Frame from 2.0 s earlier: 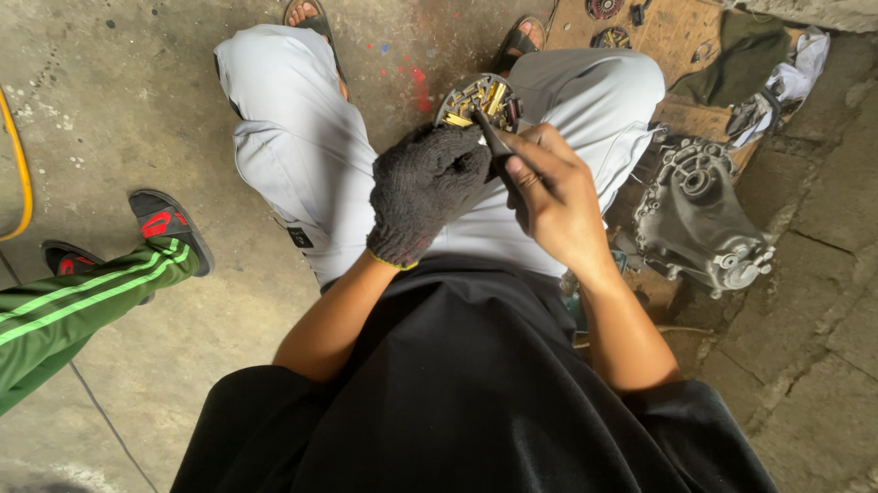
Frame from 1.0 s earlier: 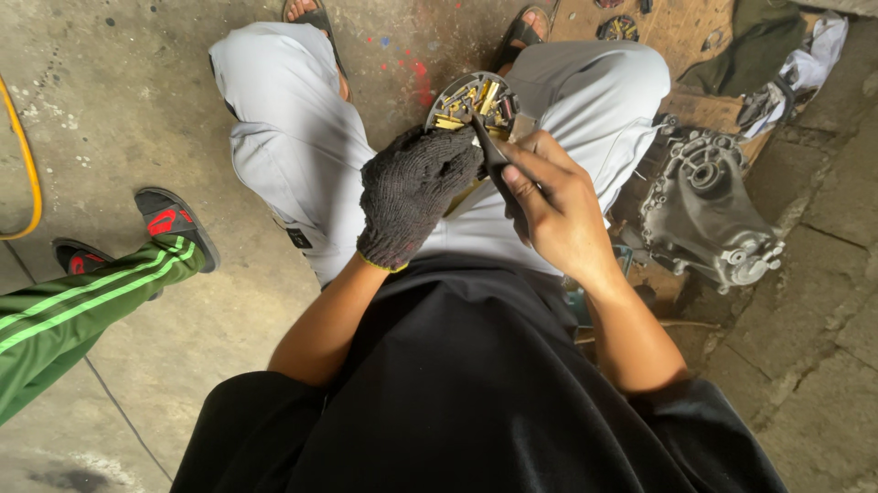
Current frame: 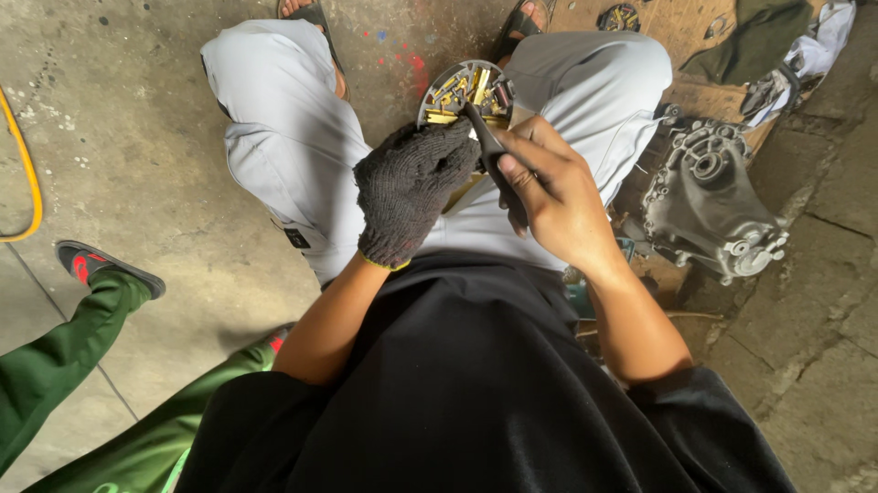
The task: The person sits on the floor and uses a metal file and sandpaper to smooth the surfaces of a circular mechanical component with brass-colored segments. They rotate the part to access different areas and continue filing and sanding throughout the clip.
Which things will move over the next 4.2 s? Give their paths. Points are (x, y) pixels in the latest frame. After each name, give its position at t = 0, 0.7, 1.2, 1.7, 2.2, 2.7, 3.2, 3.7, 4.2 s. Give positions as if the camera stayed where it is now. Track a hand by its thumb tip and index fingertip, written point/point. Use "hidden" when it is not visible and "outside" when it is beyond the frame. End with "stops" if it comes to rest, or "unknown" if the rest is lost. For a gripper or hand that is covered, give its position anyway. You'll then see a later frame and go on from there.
round brush holder plate with brass segments: (466, 104) (458, 114) (462, 118) (458, 113) (449, 106) stops
folded gray sandpaper: (494, 153) (488, 167) (487, 163) (487, 169) (476, 158) (475, 163) (474, 153) stops
left hand: (470, 152)/(467, 130) (462, 158)/(456, 134) (459, 164)/(456, 139) (459, 158)/(458, 135) (450, 150)/(447, 126) (449, 154)/(446, 128) (449, 149)/(444, 126) (448, 150)/(444, 128) (451, 147)/(442, 121)
right hand: (500, 158)/(483, 141) (494, 171)/(475, 149) (492, 168)/(474, 150) (492, 174)/(474, 153) (482, 165)/(462, 138) (474, 171)/(458, 144) (479, 169)/(463, 135) (474, 166)/(460, 129) (480, 166)/(466, 140)

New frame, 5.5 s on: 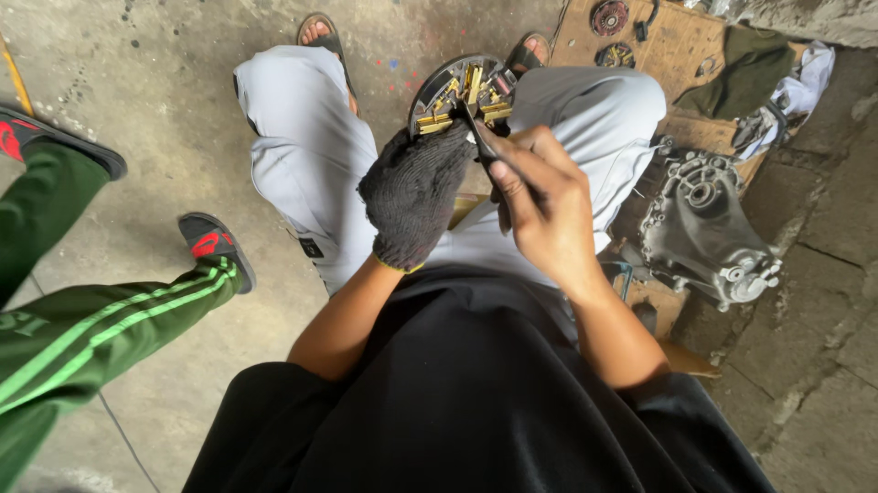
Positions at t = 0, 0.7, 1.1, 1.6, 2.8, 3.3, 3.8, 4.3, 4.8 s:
round brush holder plate with brass segments: (464, 105) (455, 106) (448, 102) (450, 108) (437, 90) (474, 109) (481, 108) (480, 116) (478, 120)
folded gray sandpaper: (486, 147) (481, 163) (476, 161) (533, 140) (559, 136) (566, 105) (534, 115) (523, 123) (536, 120)
left hand: (458, 154)/(456, 128) (453, 157)/(450, 135) (455, 155)/(453, 129) (445, 160)/(438, 136) (442, 128)/(432, 103) (470, 152)/(469, 127) (485, 159)/(486, 130) (490, 170)/(489, 143) (490, 174)/(486, 142)
right hand: (495, 164)/(483, 137) (484, 178)/(473, 141) (479, 171)/(467, 130) (553, 148)/(530, 123) (574, 163)/(585, 125) (551, 139)/(641, 64) (508, 174)/(546, 120) (508, 192)/(523, 147) (507, 184)/(527, 154)

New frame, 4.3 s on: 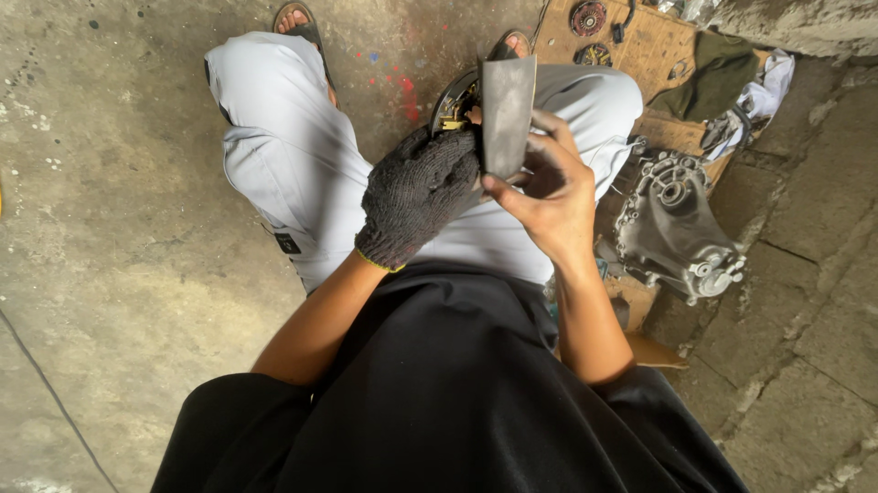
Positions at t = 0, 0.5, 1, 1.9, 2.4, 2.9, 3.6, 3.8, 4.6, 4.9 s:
round brush holder plate with brass segments: (464, 110) (462, 114) (465, 111) (451, 120) (451, 125) (441, 118) (449, 119) (450, 118) (449, 114) (455, 117)
folded gray sandpaper: (506, 118) (520, 116) (521, 117) (498, 120) (498, 119) (483, 122) (494, 116) (492, 115) (486, 118) (503, 117)
right hand: (491, 188)/(507, 143) (491, 179)/(510, 149) (498, 165)/(497, 160) (488, 177)/(494, 152) (492, 156)/(494, 154) (484, 156)/(485, 151) (493, 151)/(493, 152) (493, 152)/(496, 157) (491, 161)/(489, 156) (496, 148)/(500, 146)

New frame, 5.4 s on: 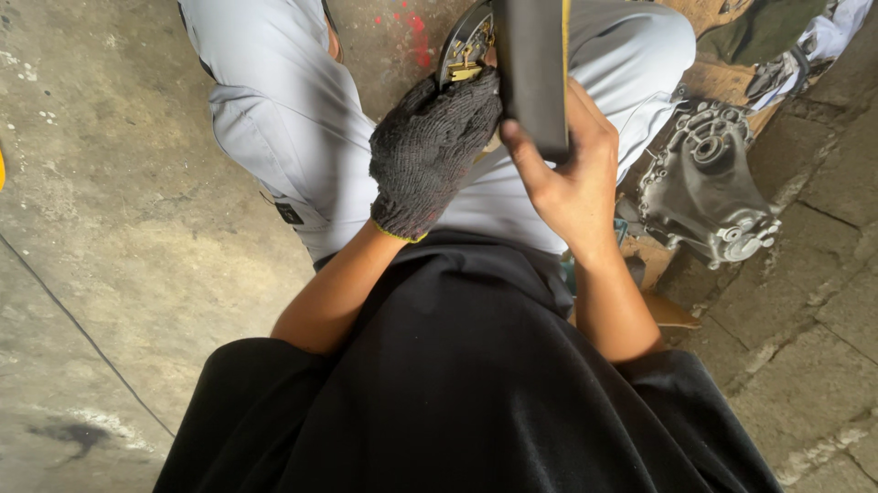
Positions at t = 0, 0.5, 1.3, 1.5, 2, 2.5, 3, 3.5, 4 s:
round brush holder plate with brass segments: (471, 51) (459, 47) (475, 59) (468, 63) (474, 69) (476, 65) (467, 57) (475, 64) (465, 54)
right hand: (510, 124)/(518, 95) (506, 118)/(512, 108) (526, 106)/(531, 104) (525, 104)/(532, 110) (527, 102)/(526, 97) (524, 102)/(526, 98) (520, 104)/(525, 100) (526, 91)/(526, 76) (518, 96)/(523, 86)

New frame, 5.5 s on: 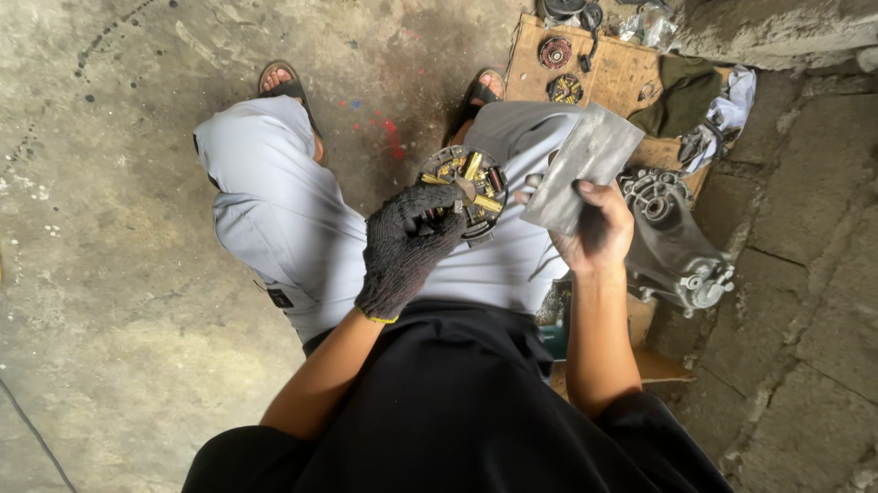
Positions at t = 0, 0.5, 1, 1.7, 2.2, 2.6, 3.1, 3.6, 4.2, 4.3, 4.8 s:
round brush holder plate with brass segments: (462, 192) (460, 183) (461, 171) (447, 177) (443, 173) (445, 174) (456, 182) stops
folded gray sandpaper: (580, 168) (546, 197) (493, 209) (519, 196) (486, 205) (483, 209) (529, 205) (546, 210) (562, 198) (567, 196) (507, 221)
left hand: (461, 218)/(457, 198) (465, 218)/(457, 194) (468, 216)/(460, 192) (449, 209)/(440, 184) (447, 213)/(437, 184) (444, 214)/(436, 183) (455, 213)/(451, 190) (464, 219)/(457, 191) (463, 217)/(455, 194) stops
right hand: (586, 189)/(573, 145) (572, 194)/(536, 160) (499, 212)/(514, 169) (506, 204)/(516, 177) (485, 226)/(501, 176) (478, 239)/(498, 176) (513, 215)/(525, 186) (538, 219)/(534, 187) (559, 222)/(572, 170) (546, 224)/(572, 177) (493, 244)/(487, 210)

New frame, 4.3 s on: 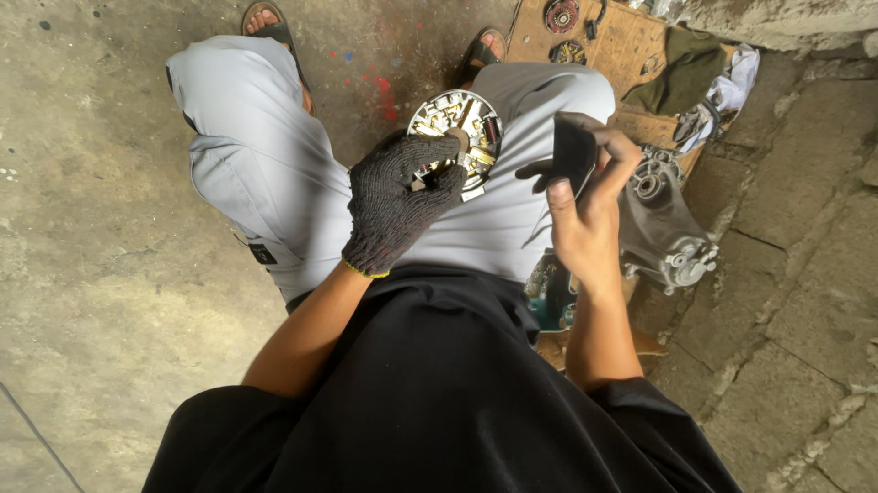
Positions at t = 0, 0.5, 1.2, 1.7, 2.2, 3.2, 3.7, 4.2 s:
round brush holder plate with brass segments: (456, 140) (456, 140) (448, 142) (445, 141) (439, 145) (433, 144) (431, 131) (413, 112)
folded gray sandpaper: (573, 155) (508, 179) (495, 191) (487, 187) (471, 199) (462, 201) (463, 178) (448, 155)
left hand: (458, 173)/(451, 145) (458, 179)/(451, 150) (453, 185)/(443, 156) (445, 185)/(443, 157) (438, 184)/(436, 153) (427, 183)/(431, 154) (432, 171)/(428, 144) (424, 156)/(413, 127)
right hand: (549, 183)/(580, 134) (490, 204)/(487, 166) (486, 213)/(477, 173) (477, 215)/(466, 167) (471, 209)/(458, 169) (468, 210)/(449, 171) (464, 202)/(447, 157) (449, 176)/(430, 134)

